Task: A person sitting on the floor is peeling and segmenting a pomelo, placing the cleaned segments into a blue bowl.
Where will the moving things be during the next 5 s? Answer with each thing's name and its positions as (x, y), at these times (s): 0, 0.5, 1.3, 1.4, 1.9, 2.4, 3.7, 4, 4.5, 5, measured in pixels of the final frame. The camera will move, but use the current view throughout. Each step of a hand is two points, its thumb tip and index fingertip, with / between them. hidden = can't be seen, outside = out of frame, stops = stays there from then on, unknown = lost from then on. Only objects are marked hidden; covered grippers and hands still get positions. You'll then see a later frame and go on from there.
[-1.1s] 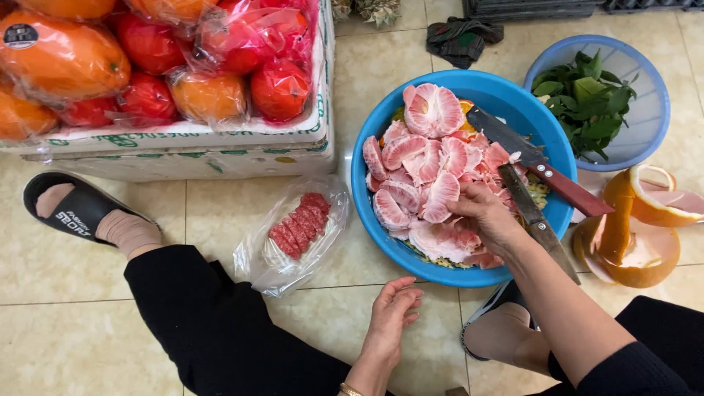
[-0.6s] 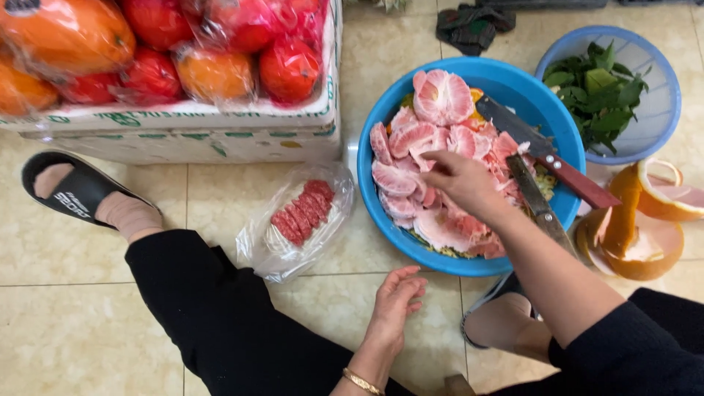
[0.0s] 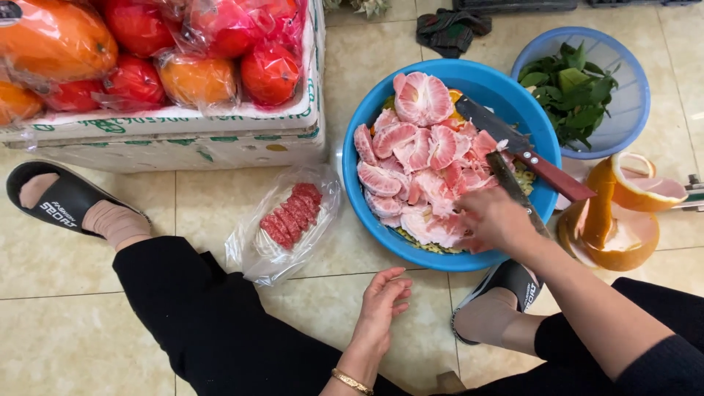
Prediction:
small pink pomelo piece: hidden hidden (475, 178) (476, 183) (468, 189) (462, 195) (469, 208) (467, 201) (450, 200) (460, 200)
left hand: (400, 282)/(404, 271) (398, 283)/(402, 270) (418, 263)/(418, 247) (435, 241)/(434, 229) (461, 195)/(456, 196) (452, 190)/(445, 190) (466, 188)/(472, 196) (480, 202)/(473, 194) (446, 185)/(450, 181) (457, 191)/(456, 181)
right hand: (466, 220)/(460, 204) (443, 181)/(458, 176) (493, 189)/(494, 170) (490, 194)/(493, 174) (479, 205)/(483, 193) (499, 185)/(500, 180) (505, 186)/(510, 158) (488, 204)/(478, 190) (491, 204)/(488, 202) (477, 205)/(477, 175)

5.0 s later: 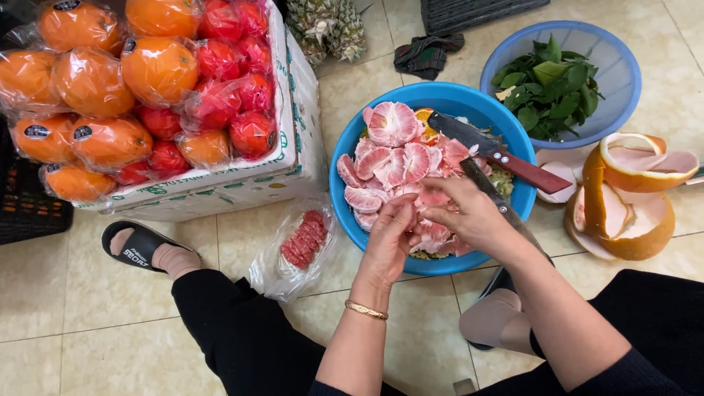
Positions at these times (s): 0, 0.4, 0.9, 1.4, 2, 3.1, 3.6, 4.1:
small pink pomelo piece: (412, 211) (415, 210) (370, 209) (409, 216) (420, 219) (468, 186) hidden hidden
left hand: (406, 204)/(411, 194) (413, 211)/(416, 198) (361, 200)/(370, 190) (421, 228)/(398, 190) (421, 227)/(416, 220) (418, 219)/(379, 190) (267, 300)/(266, 273) (274, 274)/(282, 239)
right hand: (425, 214)/(426, 187) (432, 211)/(432, 208) (455, 203)/(456, 189) (430, 222)/(423, 197) (432, 224)/(427, 211) (483, 190)/(475, 166) unknown

